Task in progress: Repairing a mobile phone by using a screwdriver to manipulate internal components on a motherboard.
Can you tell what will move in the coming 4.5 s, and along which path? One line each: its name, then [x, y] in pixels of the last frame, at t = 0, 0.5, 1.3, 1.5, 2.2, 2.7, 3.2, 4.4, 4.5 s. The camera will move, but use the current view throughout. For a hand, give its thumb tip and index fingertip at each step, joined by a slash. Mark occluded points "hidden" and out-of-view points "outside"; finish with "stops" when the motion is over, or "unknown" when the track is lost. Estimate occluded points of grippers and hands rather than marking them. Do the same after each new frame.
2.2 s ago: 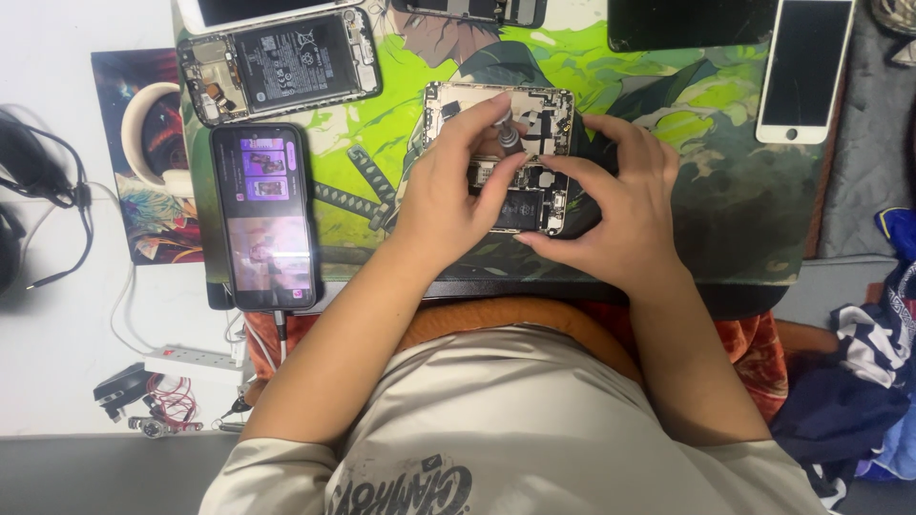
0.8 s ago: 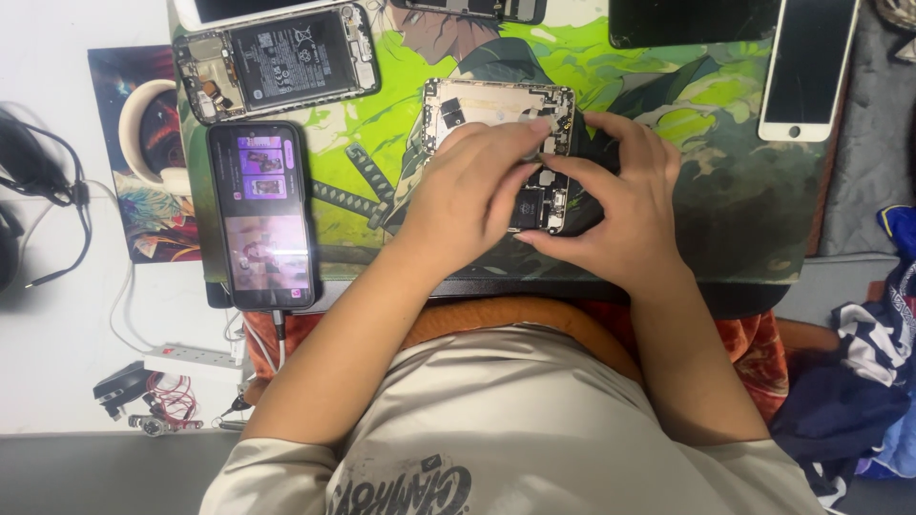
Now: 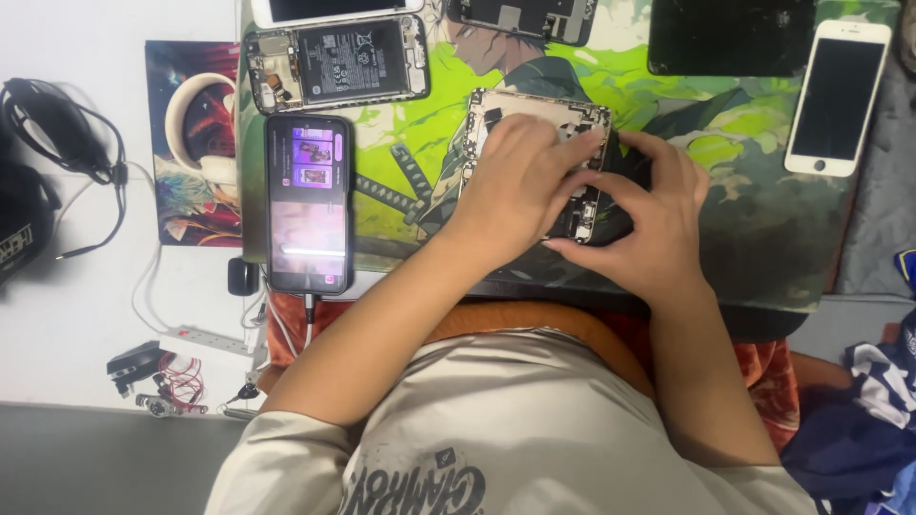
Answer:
silver precision screwdriver: hidden hidden [467, 143] [401, 188] [408, 225] [474, 133] [534, 106] [523, 111] [522, 111]
left hand: [585, 163]/[596, 134] [589, 165]/[600, 135] [498, 147]/[441, 106] [424, 194]/[360, 153] [426, 233]/[397, 192] [495, 147]/[461, 94] [555, 118]/[526, 61] [540, 116]/[492, 64] [540, 116]/[493, 62]
right hand: [549, 235]/[581, 179] [549, 236]/[581, 183] [550, 241]/[580, 173] [548, 240]/[578, 174] [555, 240]/[581, 173] [548, 243]/[581, 173] [547, 242]/[582, 172] [562, 168]/[568, 166] [557, 171]/[567, 166]

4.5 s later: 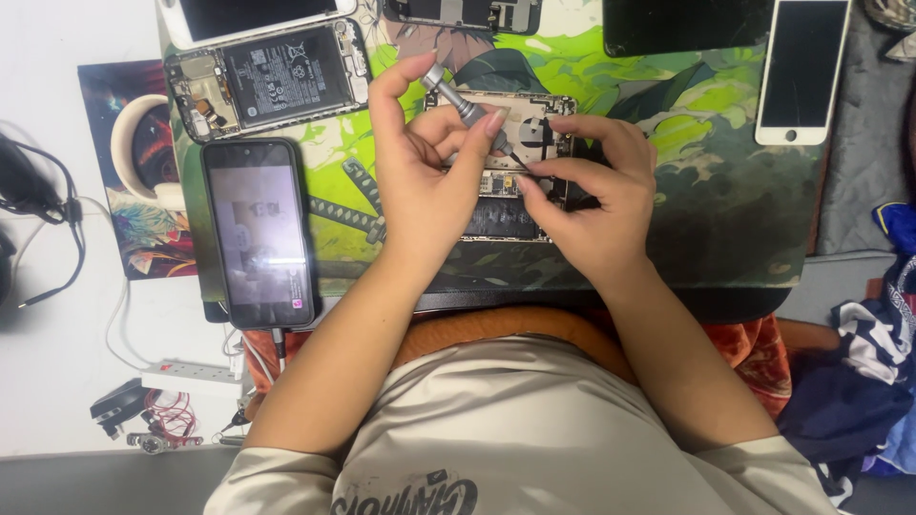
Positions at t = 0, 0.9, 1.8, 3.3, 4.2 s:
silver precision screwdriver: [474, 117] [475, 118] [472, 120] [555, 167] [564, 175]
left hand: [494, 121]/[435, 68] [495, 123]/[436, 72] [503, 133]/[433, 67] [567, 194]/[547, 139] [576, 203]/[558, 146]
right hand: [521, 173]/[531, 168] [524, 170]/[531, 168] [535, 211]/[560, 167] [539, 240]/[567, 177] [540, 238]/[573, 160]

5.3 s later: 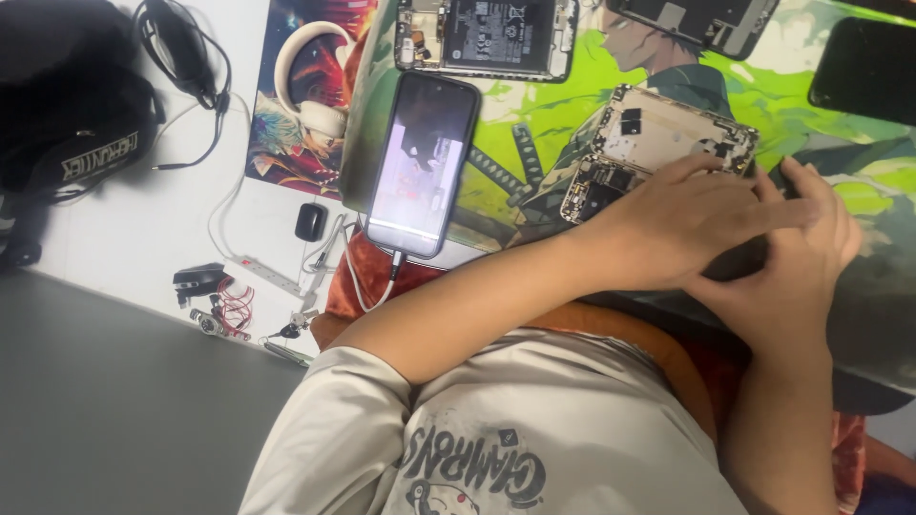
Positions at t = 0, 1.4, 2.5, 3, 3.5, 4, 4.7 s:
left hand: [721, 222]/[807, 214] [724, 178]/[722, 142] [711, 141]/[705, 66] [703, 132]/[669, 57] [709, 143]/[683, 60] stops
right hand: [677, 262]/[756, 172] [666, 260]/[751, 166] [669, 258]/[733, 180] [699, 180]/[718, 179] [707, 179]/[713, 181] [702, 182]/[711, 182] [694, 188]/[713, 179]

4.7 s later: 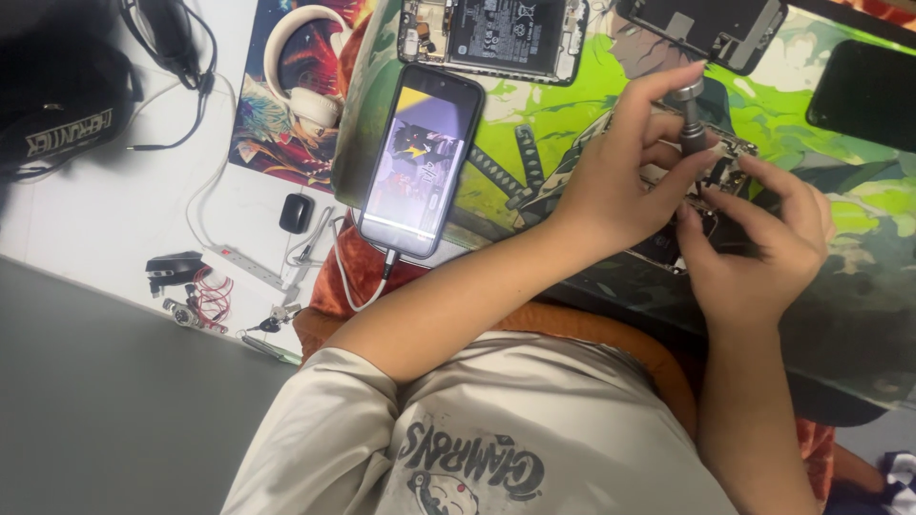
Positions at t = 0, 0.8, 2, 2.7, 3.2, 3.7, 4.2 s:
silver precision screwdriver: [693, 136] [688, 126] [654, 124] [574, 165] stops
left hand: [711, 159]/[693, 72] [698, 145]/[672, 67] [667, 143]/[638, 67] [588, 185]/[560, 130] [586, 183]/[561, 130] [587, 186]/[568, 135] [586, 188]/[567, 137]
right hand: [688, 200]/[707, 191] [691, 198]/[706, 196] [658, 239]/[704, 197] [632, 250]/[678, 193] stops

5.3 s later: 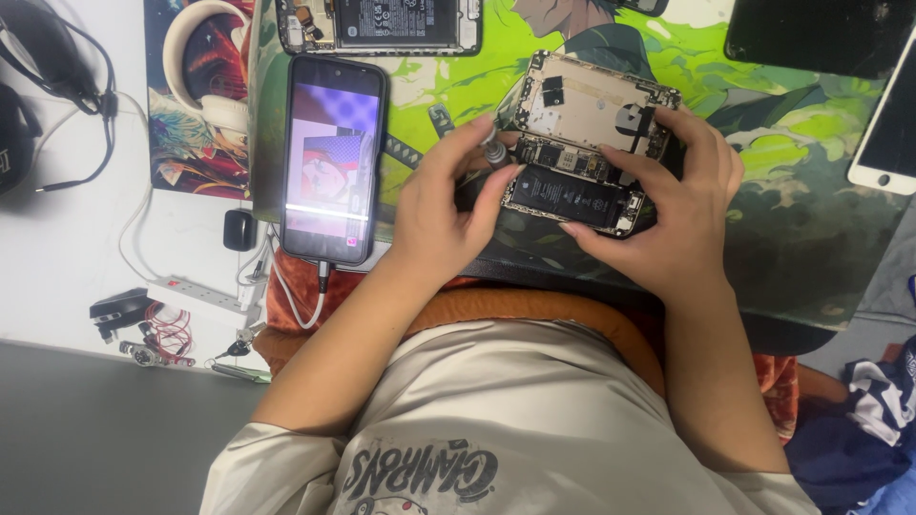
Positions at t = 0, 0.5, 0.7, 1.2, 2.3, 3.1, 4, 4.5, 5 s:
silver precision screwdriver: [495, 152] [510, 162] hidden hidden hidden [477, 141] hidden hidden hidden
left hand: [510, 174]/[484, 123] [518, 181]/[507, 141] [548, 185]/[534, 161] [533, 182]/[559, 156] [547, 194]/[551, 170] [495, 150]/[461, 106] [513, 174]/[539, 148] [530, 179]/[529, 164] [539, 170]/[540, 167]

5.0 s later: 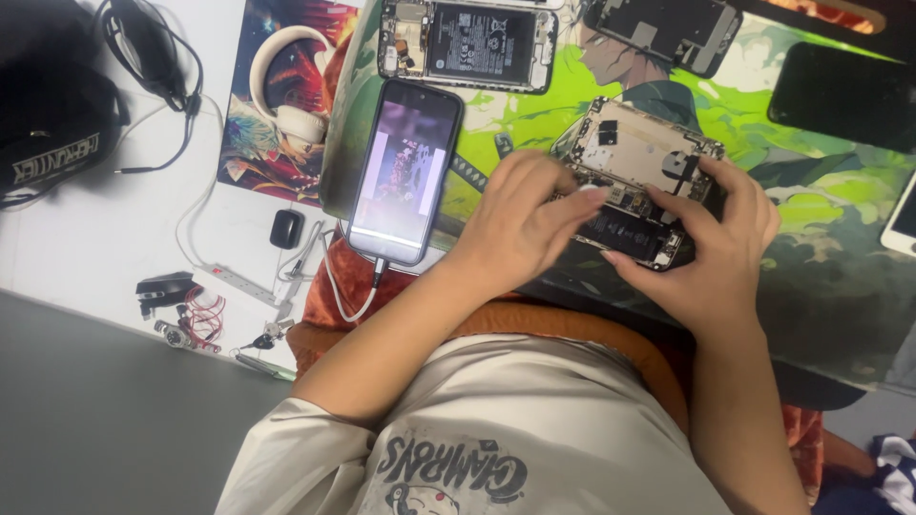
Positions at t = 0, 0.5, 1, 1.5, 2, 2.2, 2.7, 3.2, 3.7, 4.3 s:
silver precision screwdriver: hidden [528, 145] [639, 94] [632, 110] [634, 111] [628, 109] [624, 110] [543, 158] [533, 161] [543, 188]
left hand: [591, 197]/[602, 190] [543, 162]/[501, 110] [644, 110]/[640, 43] [632, 126]/[624, 82] [631, 126]/[620, 78] [626, 124]/[614, 76] [623, 124]/[611, 76] [552, 170]/[535, 128] [544, 178]/[524, 133] [554, 201]/[544, 162]
right hand: [611, 251]/[650, 194] [612, 252]/[652, 194] [612, 251]/[654, 190] [637, 230]/[710, 161] [615, 235]/[677, 155] [642, 220]/[717, 154] [639, 223]/[711, 157] [611, 259]/[667, 178] [619, 254]/[655, 192] [616, 255]/[648, 192]

